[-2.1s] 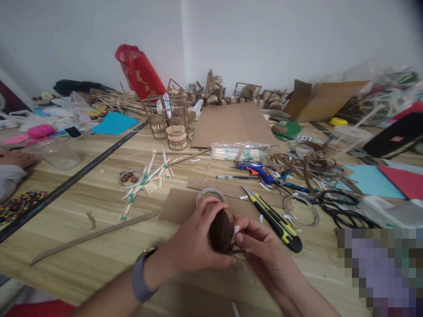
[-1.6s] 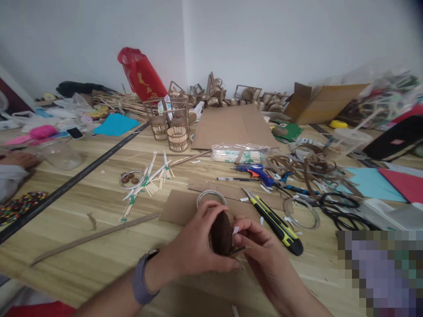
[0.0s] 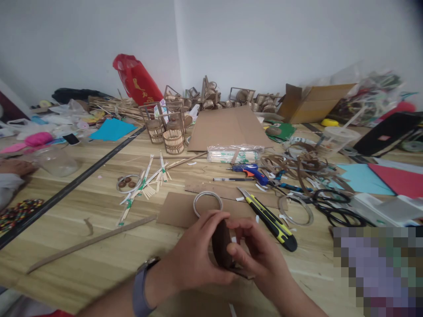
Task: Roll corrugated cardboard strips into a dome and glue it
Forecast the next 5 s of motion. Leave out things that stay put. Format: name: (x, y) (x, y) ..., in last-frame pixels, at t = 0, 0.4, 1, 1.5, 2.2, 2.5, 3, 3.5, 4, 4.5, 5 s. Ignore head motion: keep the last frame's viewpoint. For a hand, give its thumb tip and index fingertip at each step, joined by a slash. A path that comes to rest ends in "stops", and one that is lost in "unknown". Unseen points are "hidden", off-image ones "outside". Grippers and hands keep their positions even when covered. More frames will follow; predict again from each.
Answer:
coiled cardboard disc: (222, 245) (222, 239) (215, 224) (215, 225) (215, 227) (216, 228) (216, 228) (214, 227) (216, 228) (217, 230) (215, 227)
small white piece of tape: (233, 239) (233, 240) (225, 225) (225, 225) (225, 225) (225, 225) (225, 225) (223, 225) hidden hidden hidden
left hand: (232, 278)/(231, 216) (230, 270)/(227, 212) (211, 235)/(214, 199) (210, 236)/(214, 202) (211, 238)/(215, 204) (211, 241)/(215, 206) (212, 241)/(215, 206) (211, 240)/(214, 205) (209, 241)/(213, 206) (210, 241)/(214, 206) (210, 242)/(211, 206)
right hand: (227, 243)/(226, 227) (237, 256)/(230, 217) (229, 233)/(224, 237) (229, 231)/(223, 236) (229, 233)/(223, 237) (230, 232)/(223, 239) (231, 232)/(224, 240) (230, 234)/(223, 237) (231, 235)/(227, 243) (234, 236)/(230, 245) (229, 231)/(224, 237)

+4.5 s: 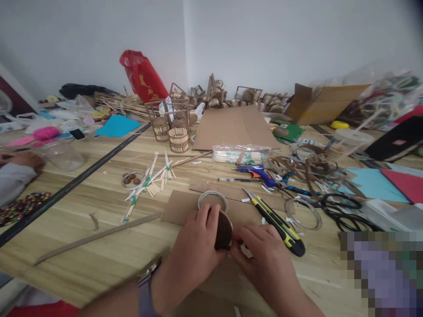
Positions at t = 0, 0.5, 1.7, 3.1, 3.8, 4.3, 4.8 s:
coiled cardboard disc: (223, 231) (220, 228) (219, 228) (223, 234) (231, 243) (228, 236) (216, 226)
left hand: (214, 242)/(220, 207) (214, 243)/(216, 206) (215, 245)/(219, 206) (227, 253)/(230, 210) (225, 250)/(238, 218) (247, 278)/(236, 208) (205, 212)/(221, 200)
right hand: (240, 238)/(236, 247) (236, 233)/(230, 238) (266, 217)/(265, 222) (251, 237)/(247, 247) (240, 240)/(254, 239) (245, 257)/(231, 216) (241, 229)/(237, 223)

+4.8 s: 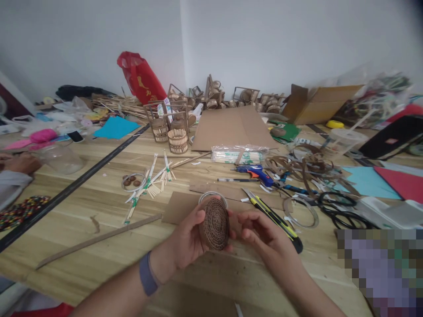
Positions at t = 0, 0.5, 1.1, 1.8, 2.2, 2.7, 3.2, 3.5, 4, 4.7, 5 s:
coiled cardboard disc: (216, 225) (203, 219) (203, 221) (214, 228) (215, 232) (207, 209) stops
blue hot glue gun: (256, 173) (256, 173) (253, 168) (264, 164) (300, 122) (281, 176) (262, 205) (256, 205) stops
left hand: (206, 212)/(220, 200) (189, 198)/(214, 198) (190, 199)/(215, 200) (203, 218)/(221, 203) (207, 225)/(224, 208) (207, 216)/(213, 193) (213, 226)/(210, 186) (217, 234)/(212, 188) (217, 240)/(209, 186) (219, 231)/(211, 186) (216, 228)/(210, 187)
right hand: (240, 228)/(237, 222) (232, 232)/(231, 230) (260, 174)/(262, 179) (269, 175)/(267, 175) (296, 139)/(294, 137) (270, 196)/(270, 207) (261, 219)/(256, 234) (255, 221)/(252, 239) (254, 221)/(253, 241) stops

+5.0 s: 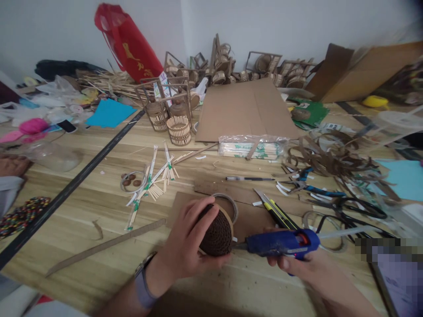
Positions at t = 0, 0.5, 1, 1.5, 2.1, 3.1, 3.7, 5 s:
coiled cardboard disc: (216, 233) (227, 231) (233, 234) (235, 234) (231, 231) (229, 236) (229, 238) (229, 240)
blue hot glue gun: (282, 244) (280, 237) (278, 238) (277, 239) (301, 239) (296, 250) (294, 253) (296, 257)
left hand: (228, 253)/(221, 208) (233, 241)/(227, 206) (236, 241)/(230, 206) (236, 240)/(232, 207) (241, 243)/(232, 205) (243, 260)/(236, 216) (243, 261)/(238, 220) (246, 269)/(238, 222)
right hand: (275, 256)/(273, 263) (251, 241)/(248, 231) (247, 240)/(248, 235) (250, 238)/(250, 236) (277, 246)/(270, 239) (300, 271)/(281, 266) (292, 269)/(271, 240) (292, 276)/(274, 244)

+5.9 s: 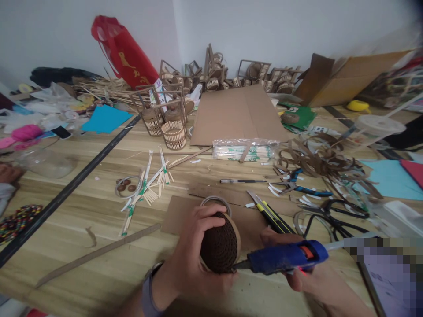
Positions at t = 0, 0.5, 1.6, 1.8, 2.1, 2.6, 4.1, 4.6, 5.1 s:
coiled cardboard disc: (220, 245) (222, 246) (224, 237) (221, 235) (218, 229) (213, 237) (211, 240) (215, 234) (240, 240)
blue hot glue gun: (288, 258) hidden (290, 259) (288, 259) (286, 258) (304, 243) (298, 238) (302, 238) (307, 237)
roll of white tape: (216, 209) (216, 209) (216, 209) (216, 209) (216, 209) (216, 209) (216, 209) (211, 194) (211, 193)
left hand: (235, 273)/(225, 224) (242, 283)/(227, 225) (234, 256)/(225, 222) (230, 247)/(223, 219) (220, 238)/(218, 215) (209, 227)/(221, 220) (214, 243)/(227, 236) (220, 233)/(225, 217) (250, 246)/(248, 233)

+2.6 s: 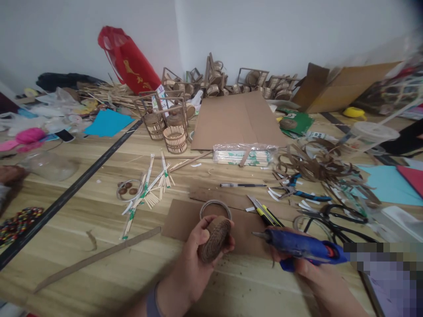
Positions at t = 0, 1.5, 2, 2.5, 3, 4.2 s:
coiled cardboard disc: (214, 240) (211, 237) (213, 232) (238, 240) (238, 235) (227, 228)
blue hot glue gun: (303, 247) (297, 242) (301, 242) (306, 241) (313, 240) (290, 239)
roll of white tape: (215, 215) (215, 215) (211, 197) (211, 197) stops
left hand: (210, 231)/(221, 223) (214, 247)/(227, 239) (221, 237)/(225, 221) (250, 251)/(249, 237) (247, 231)/(243, 217) (215, 202)/(215, 185)
right hand: (296, 267)/(266, 235) (292, 256)/(279, 254) (291, 253)/(282, 255) (293, 252)/(279, 253) (302, 248)/(284, 252) (286, 254)/(270, 251)

